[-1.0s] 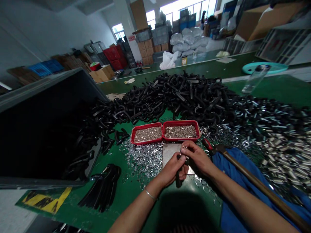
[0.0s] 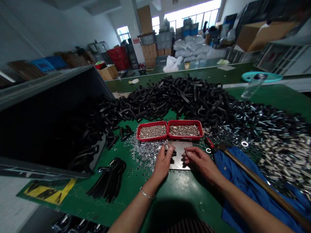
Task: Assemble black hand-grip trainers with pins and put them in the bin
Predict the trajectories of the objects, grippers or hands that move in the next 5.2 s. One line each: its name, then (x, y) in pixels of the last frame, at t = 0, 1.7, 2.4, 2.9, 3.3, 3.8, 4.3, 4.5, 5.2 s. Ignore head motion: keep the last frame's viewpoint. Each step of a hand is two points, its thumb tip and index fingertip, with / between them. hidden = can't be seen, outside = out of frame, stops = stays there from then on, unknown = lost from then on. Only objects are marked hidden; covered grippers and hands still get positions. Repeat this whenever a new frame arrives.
short black grip handle: (172, 157) (179, 157) (179, 157) (179, 154) (181, 151) (181, 154) (182, 152) (181, 155) (180, 158)
metal tension spring: (166, 148) (170, 142) (172, 139) (173, 138) (176, 139) (176, 139) (179, 142) (177, 141) (176, 143)
adjusting bolt with black knob: hidden (236, 129) (180, 147) (177, 143) (178, 147) (179, 148) (178, 149) (177, 149) hidden
left hand: (172, 147)/(173, 148) (174, 140)/(175, 144) (174, 139)/(177, 142) (173, 139)/(175, 138) (176, 141)/(176, 142) (176, 141)/(177, 142) (177, 142)/(179, 142) (176, 141)/(178, 142) (175, 142)/(176, 143)
right hand: (187, 153)/(184, 151) (231, 129)/(235, 127) (185, 150)/(184, 147) (179, 145)/(181, 150) (181, 143)/(182, 158) (179, 150)/(181, 154) (180, 147)/(181, 159) (180, 148)/(182, 158) (178, 151)/(181, 152)

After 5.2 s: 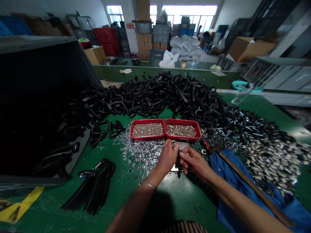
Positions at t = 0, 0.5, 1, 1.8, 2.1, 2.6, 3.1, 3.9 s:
short black grip handle: (178, 161) (179, 161) (170, 156) (175, 156) (176, 157) (175, 159) (178, 157) (191, 165)
metal tension spring: (174, 144) (177, 147) (180, 151) (181, 151) (181, 151) (181, 152) (181, 152) (195, 148)
wooden-handled claw hammer: (238, 173) (238, 173) (238, 173) (246, 170) (243, 171) (205, 165) (209, 170) (197, 168)
left hand: (176, 144)/(177, 145) (187, 147)/(186, 144) (177, 130)/(176, 130) (179, 146)/(176, 148) (180, 149)/(177, 150) (184, 166)/(178, 141) (186, 164)/(177, 145) (160, 117)/(158, 118)
right hand: (181, 154)/(182, 155) (216, 154)/(201, 156) (240, 159)/(220, 152) (230, 160)/(234, 167) (234, 162)/(227, 158) (204, 165)/(197, 152) (196, 152)/(191, 152) (203, 147)/(197, 145)

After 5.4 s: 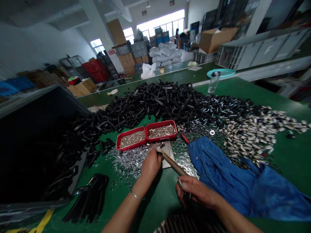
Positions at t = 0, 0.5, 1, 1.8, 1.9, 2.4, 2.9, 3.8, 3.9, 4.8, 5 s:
short black grip handle: (187, 199) (191, 198) (183, 176) (164, 168) (164, 166) (162, 169) (159, 166) (158, 164) stops
long hooked black grip handle: (159, 157) (160, 158) (159, 162) (156, 149) (156, 148) (159, 155) (160, 151) (156, 154) (156, 154) (159, 150) (159, 150)
metal tension spring: (180, 182) (186, 180) (177, 155) (160, 151) (160, 149) (161, 151) (163, 153) stops
wooden-handled claw hammer: (178, 168) (191, 167) (200, 159) stops
left hand: (159, 155)/(158, 152) (163, 151)/(163, 149) (160, 149)/(161, 150) (154, 147)/(157, 151) (155, 146)/(157, 149) (165, 162)/(157, 154) (163, 158)/(158, 151) (154, 129)/(155, 129) (153, 130)/(155, 129) (157, 153)/(156, 154) (156, 152)/(155, 154)
right hand: (182, 184)/(180, 194) (188, 183)/(183, 191) (176, 154)/(177, 159) (157, 149)/(161, 153) (158, 147)/(161, 151) (157, 153)/(157, 158) (161, 141)/(161, 137) (160, 128)/(161, 129) (161, 126)/(161, 126) (165, 146)/(167, 148) (165, 147)/(165, 149)

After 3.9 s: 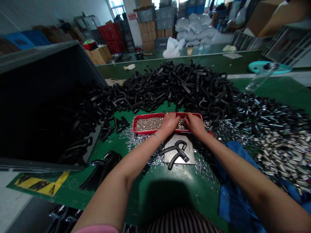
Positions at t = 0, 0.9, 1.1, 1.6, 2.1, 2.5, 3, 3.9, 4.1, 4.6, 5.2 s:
short black grip handle: (175, 158) (175, 158) (176, 158) (178, 157) (181, 155) (182, 154) (176, 149) (175, 152) (176, 152) (175, 153) (174, 154)
long hooked black grip handle: (175, 147) (179, 144) (180, 144) (182, 144) (179, 145) (182, 144) (185, 151) (184, 153) (185, 153) (184, 158) (184, 155)
metal tension spring: (184, 148) (184, 148) (185, 148) (185, 148) (184, 149) (181, 145) (178, 141) stops
wooden-handled claw hammer: (238, 171) (238, 171) (238, 171) (232, 167) (226, 172) (242, 175) (249, 158) stops
red-handled screwdriver: (211, 134) (211, 134) (211, 134) (211, 134) (211, 134) (211, 134) (205, 134) (194, 134) (193, 134) (182, 134) (213, 142)
adjusting bolt with black knob: (187, 159) (187, 159) (187, 160) (187, 160) (186, 160) hidden hidden hidden hidden hidden (168, 146)
left hand: (178, 121)/(179, 120) (179, 147)/(177, 148) (178, 146)/(177, 148) (181, 150)/(179, 151) (180, 160)/(182, 150) (178, 153)/(182, 143) (179, 154)/(177, 145) (179, 155)/(175, 145) (179, 155)/(175, 145) (179, 154)/(175, 146) (156, 126)/(157, 126)
right hand: (186, 118)/(186, 118) (189, 142)/(190, 144) (188, 143)/(187, 145) (223, 163)/(228, 163) (214, 155)/(213, 165) (229, 149)/(223, 157) unknown

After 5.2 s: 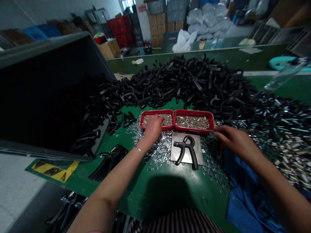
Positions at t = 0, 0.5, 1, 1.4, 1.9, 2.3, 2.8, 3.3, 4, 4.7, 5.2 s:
wooden-handled claw hammer: (266, 164) (266, 164) (266, 164) (266, 164) (266, 164) (266, 164) (266, 164) (271, 164) (278, 159) (240, 177) (239, 182)
left hand: (163, 123)/(164, 123) (151, 119)/(152, 118) (152, 119)/(155, 118) (152, 118)/(154, 117) (160, 132)/(160, 131) (169, 147)/(167, 145) (171, 149)/(171, 149) (186, 144)/(185, 145) (186, 145)/(184, 146) (185, 144)/(184, 147) (185, 148)/(186, 148)
right hand: (213, 134)/(212, 133) (162, 120)/(163, 121) (162, 116)/(161, 115) (163, 116)/(162, 117) (191, 143)/(192, 145) (188, 146)/(189, 146) (195, 150)/(190, 146) (252, 157)/(251, 152) (267, 153)/(267, 156) (230, 171)/(226, 174) (226, 171)/(218, 167)

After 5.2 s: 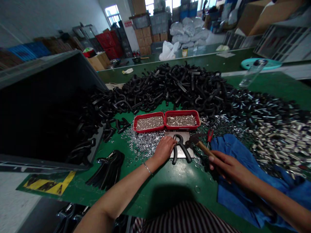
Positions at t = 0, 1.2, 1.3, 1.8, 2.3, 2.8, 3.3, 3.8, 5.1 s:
wooden-handled claw hammer: (221, 165) (216, 160) (215, 160) (216, 161) (216, 161) (204, 146) (211, 157) (221, 180) (221, 180)
red-handled screwdriver: (210, 137) (210, 137) (210, 137) (210, 137) (210, 137) (210, 137) (210, 137) (210, 137) (211, 124)
left hand: (176, 145)/(177, 144) (173, 137)/(174, 137) (174, 135)/(176, 135) (176, 133)/(177, 135) (179, 136)/(179, 136) (181, 148)/(181, 144) (147, 123)/(147, 124) (147, 120)/(149, 120) (178, 149)/(179, 149)
right hand: (209, 157)/(205, 156) (206, 154)/(204, 156) (206, 154)/(205, 156) (208, 152)/(205, 152) (207, 152)/(203, 152) (196, 140)/(197, 143) (203, 152)/(207, 161) (214, 134)/(219, 141) (211, 127)/(212, 126)

